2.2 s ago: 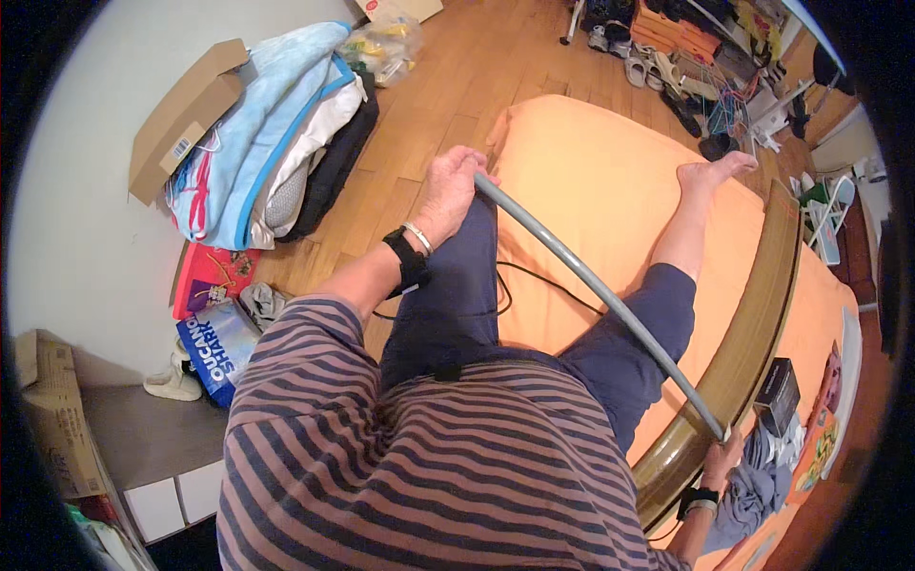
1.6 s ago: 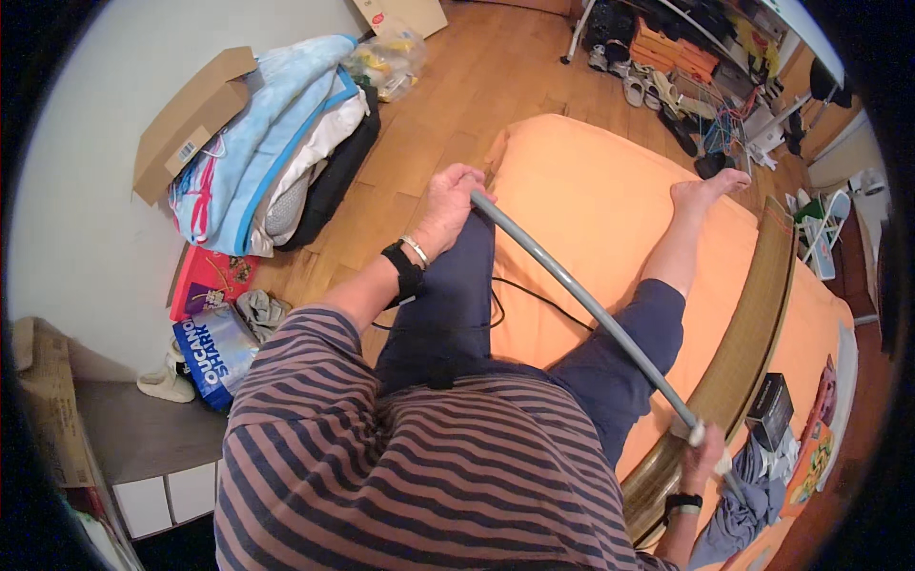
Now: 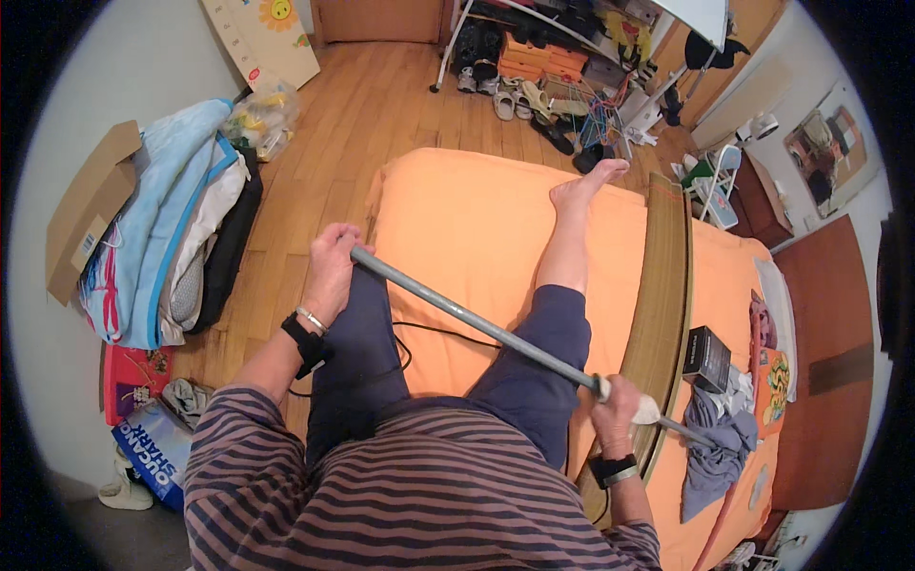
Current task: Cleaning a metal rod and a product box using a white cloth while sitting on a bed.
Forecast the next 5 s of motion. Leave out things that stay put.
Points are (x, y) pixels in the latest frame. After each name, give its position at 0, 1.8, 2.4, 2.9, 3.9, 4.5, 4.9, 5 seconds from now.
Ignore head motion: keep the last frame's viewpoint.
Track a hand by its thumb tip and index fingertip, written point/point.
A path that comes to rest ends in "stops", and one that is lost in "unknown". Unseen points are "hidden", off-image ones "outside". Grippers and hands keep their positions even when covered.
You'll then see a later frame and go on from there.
long gray metal rod: (532, 353) (537, 368) (550, 376) (568, 386) (551, 374) (537, 371) stops
white cleaning cloth: (640, 408) (571, 387) (441, 298) (475, 333) (364, 264) (541, 387) (472, 334) (430, 308)
left hand: (367, 229)/(374, 227) (361, 242)/(371, 244) stops
right hand: (601, 312)/(618, 309) (566, 395)/(573, 380) (369, 278)/(373, 267) (475, 344)/(484, 334) (362, 274)/(377, 266) (540, 384)/(556, 377) (465, 341)/(483, 337) (427, 317)/(444, 314)

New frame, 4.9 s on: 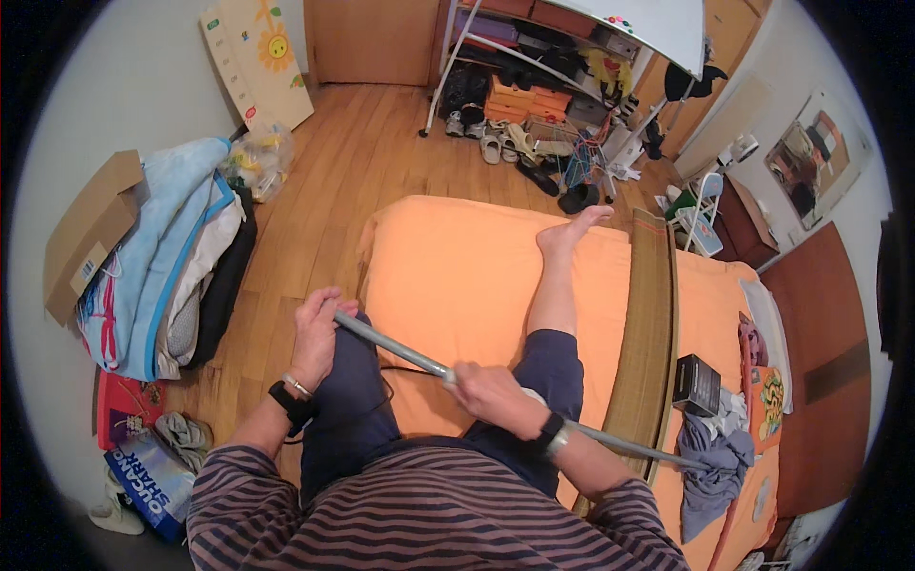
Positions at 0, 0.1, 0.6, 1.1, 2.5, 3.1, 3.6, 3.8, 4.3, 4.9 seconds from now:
long gray metal rod: (520, 401) (515, 404) (523, 404) (518, 403) (520, 405) (524, 400) (515, 403) (534, 406) (504, 379) (474, 367)
white cleaning cloth: (453, 377) (411, 355) (373, 332) (521, 418) (550, 428) (616, 439) (623, 435) (644, 443) (572, 416) (511, 403)
left hand: (333, 297)/(342, 291) (337, 297)/(345, 291) (343, 299)/(350, 294) (338, 298)/(345, 293) (348, 300)/(356, 294) (341, 291)/(345, 287) (322, 297)/(328, 292) (346, 285)/(348, 278) (403, 297)/(409, 303) (454, 302)/(461, 342)
right hand: (448, 384)/(464, 379) (409, 363)/(425, 360) (380, 345)/(390, 340) (515, 413)/(531, 407) (552, 423)/(562, 416) (610, 432)/(618, 431) (592, 205)/(589, 213) (622, 215)/(616, 218) (568, 418)/(575, 416) (514, 412)/(524, 410)

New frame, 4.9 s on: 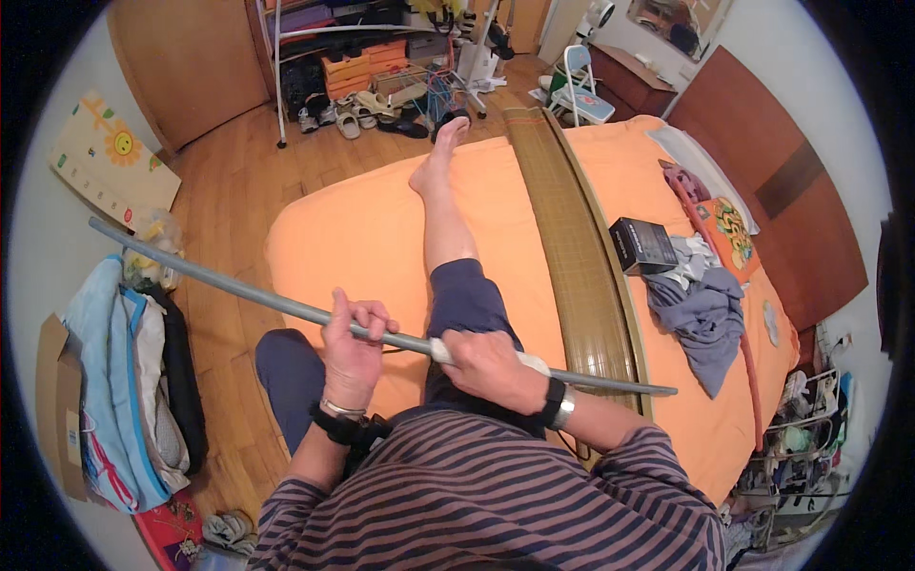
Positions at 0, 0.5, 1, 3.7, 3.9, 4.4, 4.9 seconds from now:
long gray metal rod: (383, 337) (360, 331) (359, 323) (336, 326) (321, 334) (386, 334) (424, 281)
white cleaning cloth: (443, 351) (592, 393) (583, 357) (662, 328) (575, 343) (536, 373) (548, 419)
left hand: (330, 289)/(355, 321) (286, 279)/(302, 302) (277, 282)/(289, 302) (288, 275)/(297, 294) (300, 264)/(309, 283) (298, 275)/(302, 290) (390, 237)/(395, 247)
right hand: (450, 359)/(459, 352) (579, 396)/(583, 391) (575, 367)/(576, 359) (442, 143)/(452, 134) (560, 264)/(559, 269) (523, 371)/(531, 368) (525, 424)/(541, 413)

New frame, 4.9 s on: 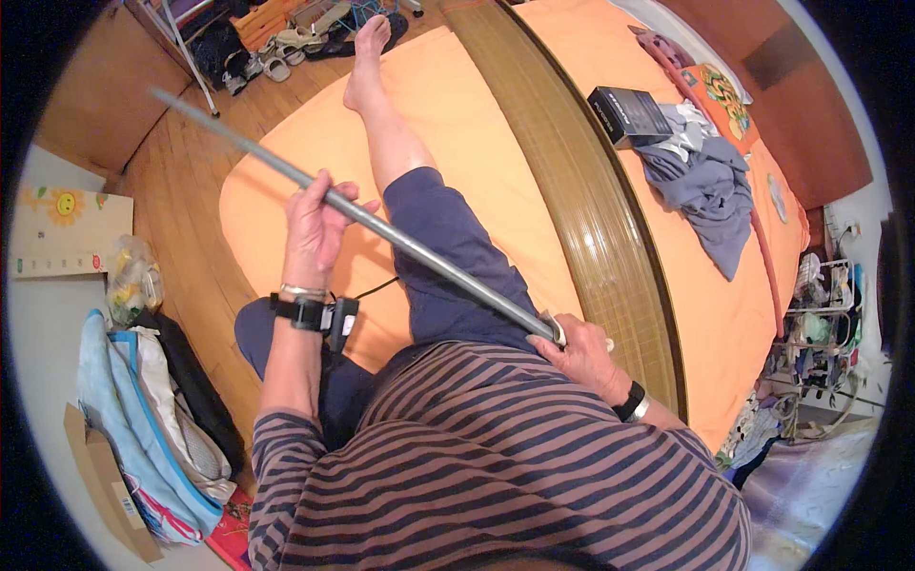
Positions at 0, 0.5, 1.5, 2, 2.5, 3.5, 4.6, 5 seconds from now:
long gray metal rod: (360, 216) (496, 182) (519, 195) stops
white cleaning cloth: (556, 330) (580, 350) (535, 143) (611, 335) (557, 173) (564, 191) (599, 292) (572, 236)
left hand: (322, 173)/(331, 181) (507, 179)/(503, 184) (521, 236)/(522, 241) (558, 275)/(565, 236) (536, 241)/(522, 197) (539, 289)/(537, 250) (529, 262)/(523, 228) (528, 253)/(517, 217)
right hand: (530, 342)/(547, 323) (574, 344)/(576, 346) (528, 168)/(536, 140) (592, 356)/(603, 326) (554, 203)/(556, 177) (558, 228)/(566, 198) (584, 317)/(594, 284) (576, 274)/(580, 241)

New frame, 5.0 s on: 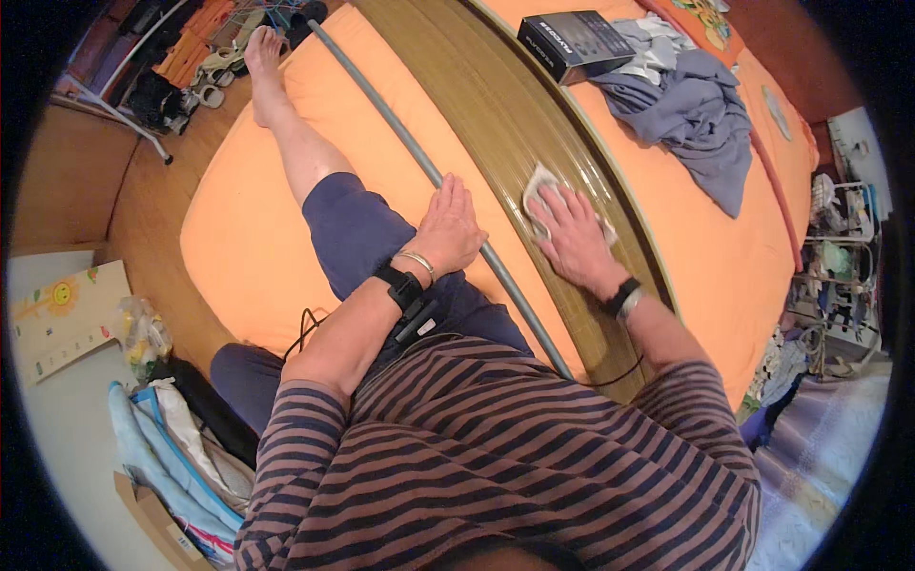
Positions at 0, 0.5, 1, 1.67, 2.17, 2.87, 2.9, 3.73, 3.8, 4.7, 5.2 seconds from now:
white cleaning cloth: (545, 190) (518, 174) (522, 170) (562, 218) (556, 181) (562, 149) (562, 149) (562, 149) (562, 149) (562, 149) (482, 168)
folded brown bamboo mat: (532, 160) (532, 160) (532, 160) (532, 160) (532, 160) (498, 137) (498, 135) (469, 120) (466, 123) (457, 133) (486, 163)
left hand: (482, 231)/(463, 192) (481, 232)/(457, 195) (487, 236)/(463, 200) (482, 216)/(457, 172) (483, 219)/(458, 172) (480, 158)/(464, 150) (482, 152)/(469, 146) (480, 158)/(473, 167) (477, 163)/(471, 173) (482, 220)/(461, 229) (450, 205)/(442, 199)
right hand: (542, 245)/(539, 205) (524, 227)/(522, 186) (523, 225)/(522, 186) (559, 262)/(555, 222) (543, 224)/(546, 184) (557, 127)/(574, 99) (560, 125)/(576, 99) (564, 119)/(571, 124) (563, 122)/(569, 129) (528, 185)/(531, 147) (471, 225)/(466, 189)

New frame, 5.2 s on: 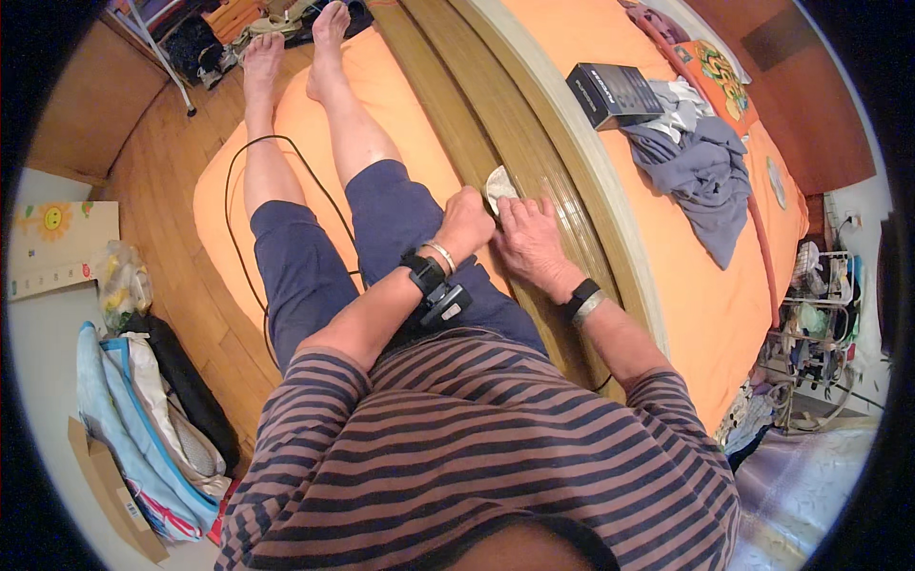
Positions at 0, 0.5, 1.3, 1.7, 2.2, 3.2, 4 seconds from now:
white cleaning cloth: (502, 188) (514, 207) (514, 136) (579, 296) (511, 137) (516, 151) (558, 162)
folded brown bamboo mat: (540, 178) (519, 186) stops
left hand: (480, 214)/(474, 207) (487, 196)/(482, 177) (512, 242)/(499, 190) (524, 286)/(520, 233) (509, 224)/(488, 174) (501, 226)/(491, 190) (512, 257)/(496, 197)
right hand: (498, 235)/(501, 201) (511, 249)/(513, 234) (510, 161)/(501, 144) (559, 333)/(565, 302) (502, 178)/(496, 152) (501, 195)/(499, 168) (532, 203)/(539, 170)

